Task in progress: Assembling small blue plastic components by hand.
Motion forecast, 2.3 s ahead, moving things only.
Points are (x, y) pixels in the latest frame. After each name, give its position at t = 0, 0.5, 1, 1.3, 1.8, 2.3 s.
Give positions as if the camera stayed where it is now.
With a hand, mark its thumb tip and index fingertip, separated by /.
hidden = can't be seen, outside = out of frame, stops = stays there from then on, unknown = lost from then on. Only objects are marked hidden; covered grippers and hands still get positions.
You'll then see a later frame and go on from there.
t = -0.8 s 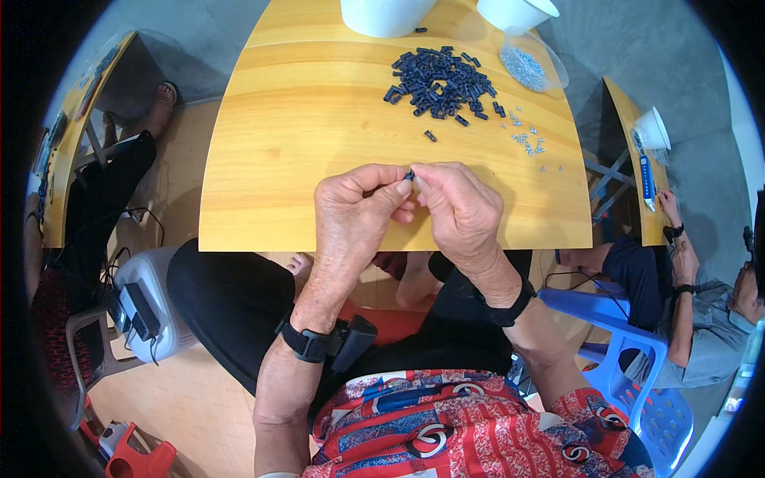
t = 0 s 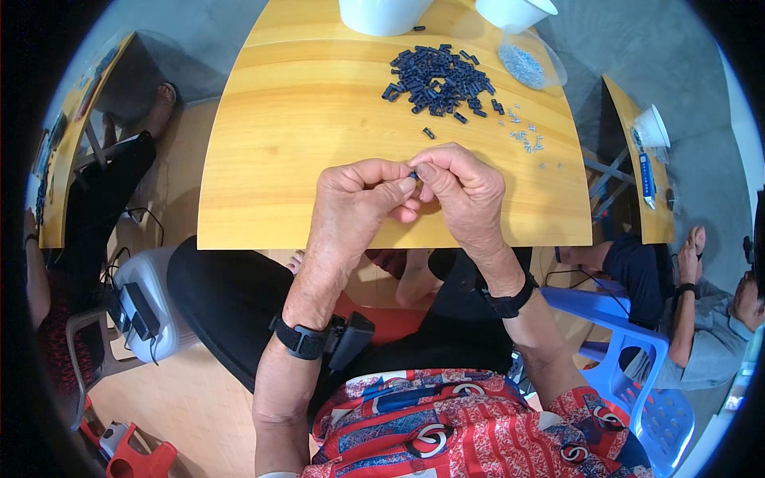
small dark blue plastic component: (414, 176) (413, 169) (408, 175) (406, 176) (394, 179) (422, 173)
left hand: (410, 184)/(416, 177) (406, 180)/(414, 173) (400, 182)/(406, 173) (396, 183)/(403, 175) (389, 188)/(392, 181) (414, 180)/(415, 168)
right hand: (420, 167)/(417, 171) (424, 168)/(418, 162) (409, 196)/(418, 171) (405, 194)/(417, 173) (405, 194)/(408, 182) (434, 189)/(431, 177)

